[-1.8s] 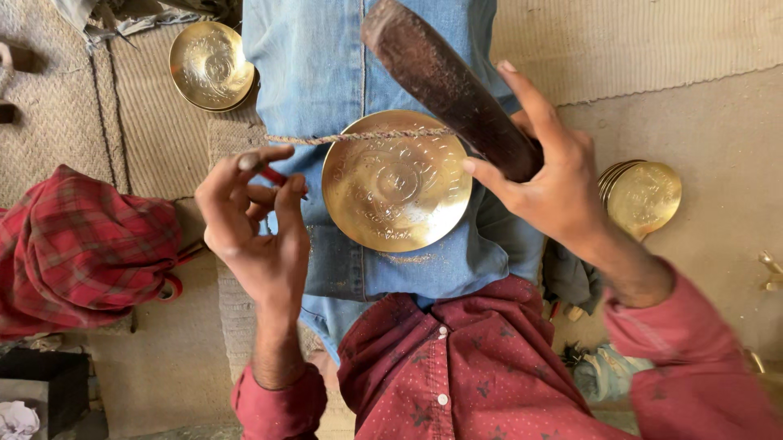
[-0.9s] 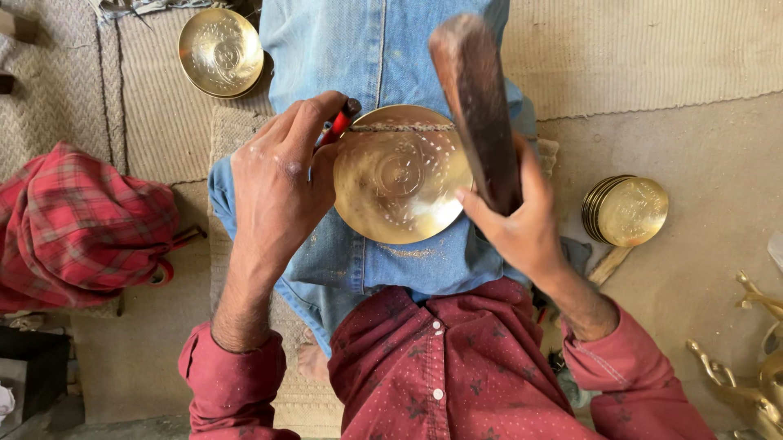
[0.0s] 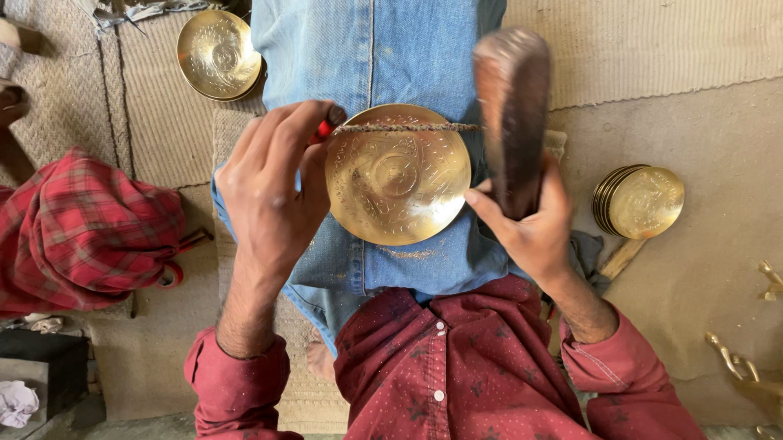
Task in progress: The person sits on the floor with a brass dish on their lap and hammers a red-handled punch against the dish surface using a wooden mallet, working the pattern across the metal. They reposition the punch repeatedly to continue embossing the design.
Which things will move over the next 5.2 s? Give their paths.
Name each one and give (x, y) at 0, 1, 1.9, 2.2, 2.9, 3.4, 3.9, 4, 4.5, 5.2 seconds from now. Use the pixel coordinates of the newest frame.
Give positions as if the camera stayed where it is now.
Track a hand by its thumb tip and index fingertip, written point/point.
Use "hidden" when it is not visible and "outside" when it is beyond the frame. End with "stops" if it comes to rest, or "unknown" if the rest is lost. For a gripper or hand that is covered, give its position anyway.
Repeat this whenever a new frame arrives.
dark wooden mallet: (514, 128) (602, 141) (533, 121) (515, 161) (653, 92) (508, 152) (531, 130) (508, 162) (512, 135) (524, 146)
red-handled metal punch: (324, 127) (424, 178) (427, 176) (426, 178) (419, 182) (422, 182) (424, 182) (425, 183) (382, 189) (376, 211)
left hand: (324, 139)/(319, 108) (424, 199)/(424, 152) (426, 200)/(420, 155) (425, 200)/(422, 155) (420, 206)/(413, 161) (421, 204)/(417, 160) (422, 204)/(418, 161) (425, 201)/(414, 174) (395, 199)/(371, 165) (391, 219)/(360, 194)
right hand: (480, 194)/(512, 163) (551, 206)/(611, 155) (560, 190)/(567, 100) (565, 189)/(557, 105) (560, 185)/(644, 86) (545, 199)/(530, 126) (552, 191)/(562, 97) (561, 189)/(523, 131) (527, 187)/(535, 103) (547, 167)/(457, 106)

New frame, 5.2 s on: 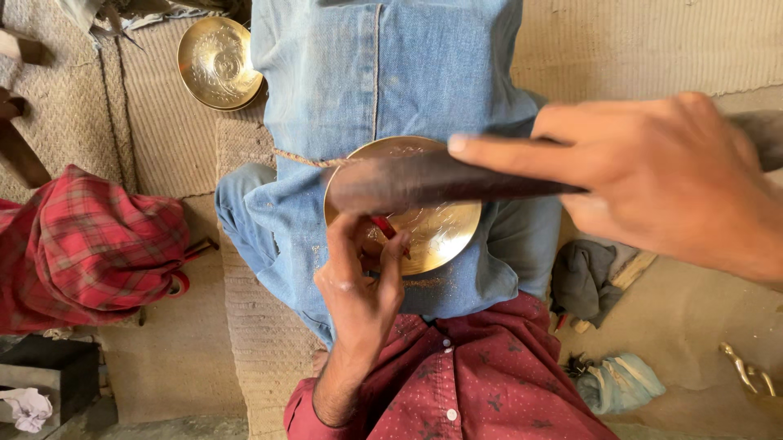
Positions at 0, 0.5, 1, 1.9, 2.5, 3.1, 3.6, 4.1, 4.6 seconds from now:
dark wooden mallet: (538, 165) (511, 163) (509, 158) (542, 89) (511, 165) (511, 159) (491, 124) (536, 167) (475, 144)
left hand: (398, 234)/(366, 210) (398, 234)/(366, 206) (401, 233)/(365, 203) (398, 237)/(367, 206) (395, 232)/(360, 203) (395, 236)/(367, 203) (391, 236)/(356, 208) stops
right hand: (561, 185)/(468, 124) (560, 192)/(449, 123) (567, 184)/(460, 107) (534, 167)/(526, 4) (566, 194)/(463, 117) (570, 186)/(466, 111) (564, 155)/(494, 72) (557, 191)/(446, 126) (542, 188)/(444, 78)

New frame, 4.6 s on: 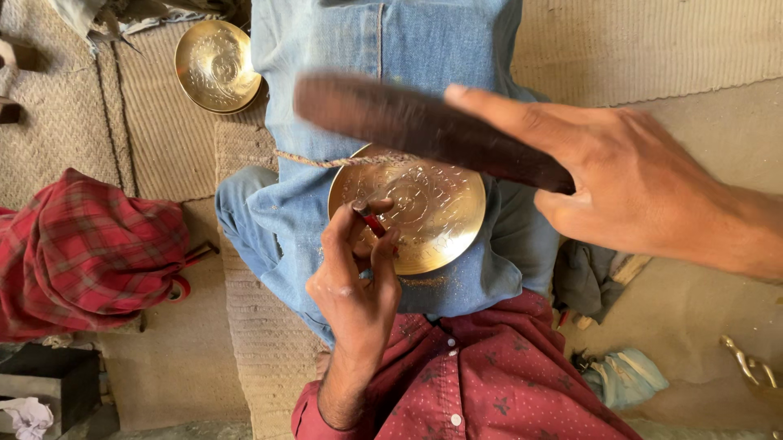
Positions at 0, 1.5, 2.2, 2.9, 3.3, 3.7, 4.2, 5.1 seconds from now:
dark wooden mallet: (477, 141) (559, 136) (482, 138) (501, 154) (512, 154) (486, 151) (507, 148) (539, 144)
red-handled metal punch: (373, 224) (383, 197) (383, 193) (386, 192) (385, 192) (378, 188) (401, 193) (407, 193)
left hand: (385, 235)/(355, 208) (392, 205)/(376, 182) (389, 204)/(364, 176) (390, 201)/(373, 177) (391, 198)/(369, 170) (391, 199)/(366, 168) (403, 208)/(397, 174) (403, 208)/(399, 176)
right hand: (544, 184)/(445, 76) (547, 203)/(597, 137) (549, 188)/(479, 117) (554, 177)/(475, 112) (565, 166)/(487, 114) (551, 172)/(491, 115) (545, 192)/(556, 139) (561, 201)/(548, 120)

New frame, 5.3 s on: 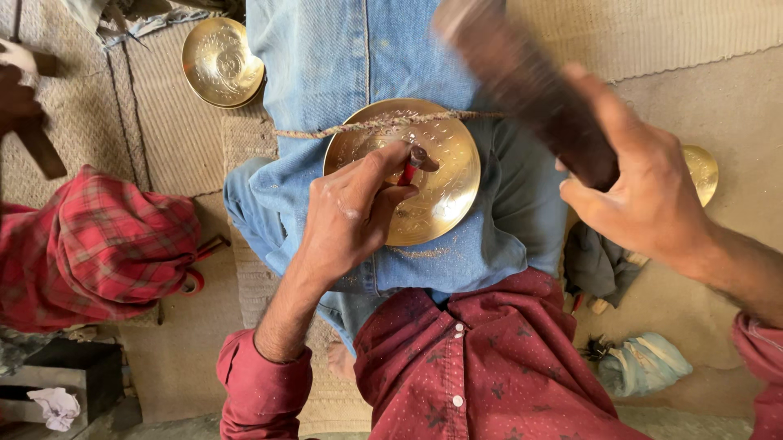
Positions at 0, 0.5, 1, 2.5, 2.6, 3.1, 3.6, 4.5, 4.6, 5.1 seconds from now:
dark wooden mallet: (544, 104) (638, 89) (579, 204) (577, 251) (576, 251) (670, 159) (509, 158) (554, 102) (514, 148) (514, 152)
red-handled metal punch: (409, 171) (406, 170) (277, 189) (418, 165) (419, 171) (420, 174) (422, 177) (430, 175) stops
left hand: (404, 191)/(401, 153) (410, 184)/(402, 150) (306, 189)/(252, 175) (422, 192)/(415, 139) (421, 196)/(414, 148) (421, 200)/(414, 150) (420, 201)/(417, 158) (429, 200)/(425, 160) (426, 199)/(427, 160) (428, 198)/(419, 162)
right hand: (576, 174)/(551, 92) (567, 168)/(595, 63) (564, 209)/(579, 186) (591, 251)/(567, 209) (579, 250)/(565, 213) (583, 225)/(644, 168) (568, 195)/(561, 123) (571, 190)/(552, 100) (573, 191)/(545, 112) (570, 186)/(546, 122)

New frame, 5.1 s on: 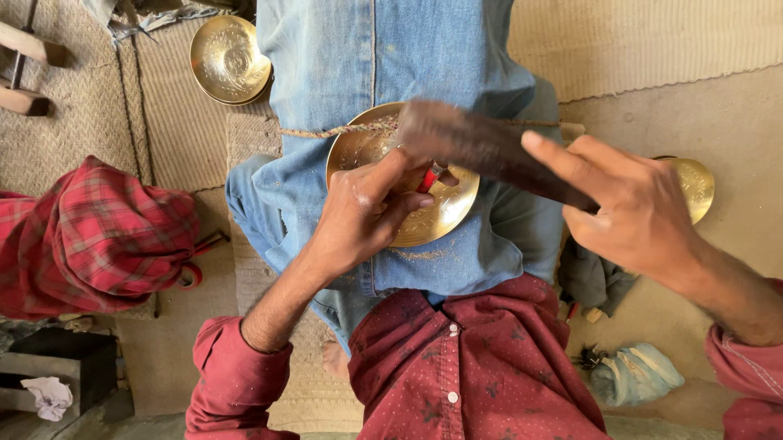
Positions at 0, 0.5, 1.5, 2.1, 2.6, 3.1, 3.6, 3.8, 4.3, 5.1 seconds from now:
dark wooden mallet: (514, 159) (512, 168) (543, 159) (553, 158) (601, 125) (665, 103) (542, 111) (517, 141) (522, 138) (527, 163)
red-handled metal punch: (429, 180) (431, 184) (433, 183) (391, 159) (391, 168) (417, 174) (420, 172) (421, 171) (419, 169) (431, 177)
left hand: (428, 201)/(421, 165) (422, 206)/(423, 173) (423, 207)/(430, 166) (400, 177)/(395, 140) (413, 184)/(384, 149) (421, 189)/(414, 148) (423, 190)/(417, 156) (421, 190)/(414, 153) (424, 187)/(417, 143) (428, 190)/(433, 163)
right hand: (568, 195)/(546, 131) (552, 214)/(555, 138) (568, 203)/(564, 131) (546, 210)/(577, 156) (539, 198)/(573, 174) (573, 168)/(659, 78) (573, 180)/(554, 94) (579, 174)/(554, 91) (585, 169)/(548, 94) (579, 191)/(593, 129)

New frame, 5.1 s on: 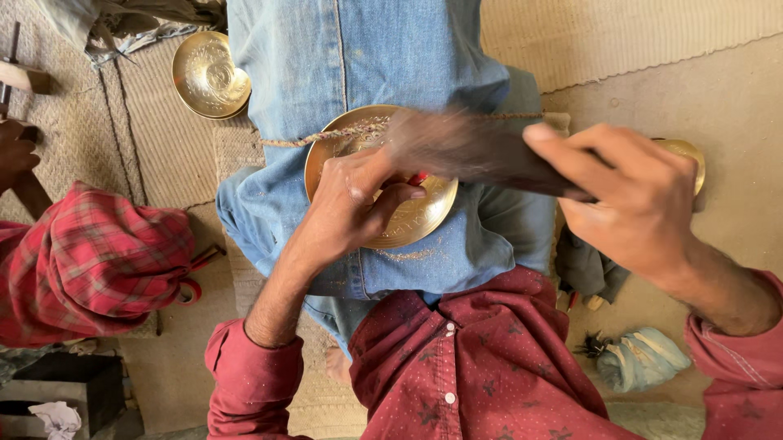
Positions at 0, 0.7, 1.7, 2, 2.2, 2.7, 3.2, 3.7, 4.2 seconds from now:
dark wooden mallet: (514, 156) (581, 122) (559, 167) (590, 164) (568, 137) (487, 122) (503, 117) (474, 105) (483, 112)
red-handled metal punch: (418, 177) (431, 173) (369, 156) (356, 147) (355, 155) (370, 170) (373, 177) (370, 169) (373, 170)
left hand: (417, 190)/(420, 163) (418, 193)/(426, 158) (382, 161)/(364, 146) (377, 158)/(345, 128) (376, 161)/(334, 136) (381, 174)/(351, 156) (376, 175)/(348, 162) (380, 177)/(351, 156) (380, 177)/(349, 154)
right hand: (568, 180)/(575, 118) (585, 191)/(578, 112) (540, 187)/(572, 143) (520, 189)/(531, 186) (513, 185)/(550, 149) (521, 151)/(513, 77) (535, 124)/(436, 84) (555, 110)/(433, 77) (555, 113)/(438, 59)

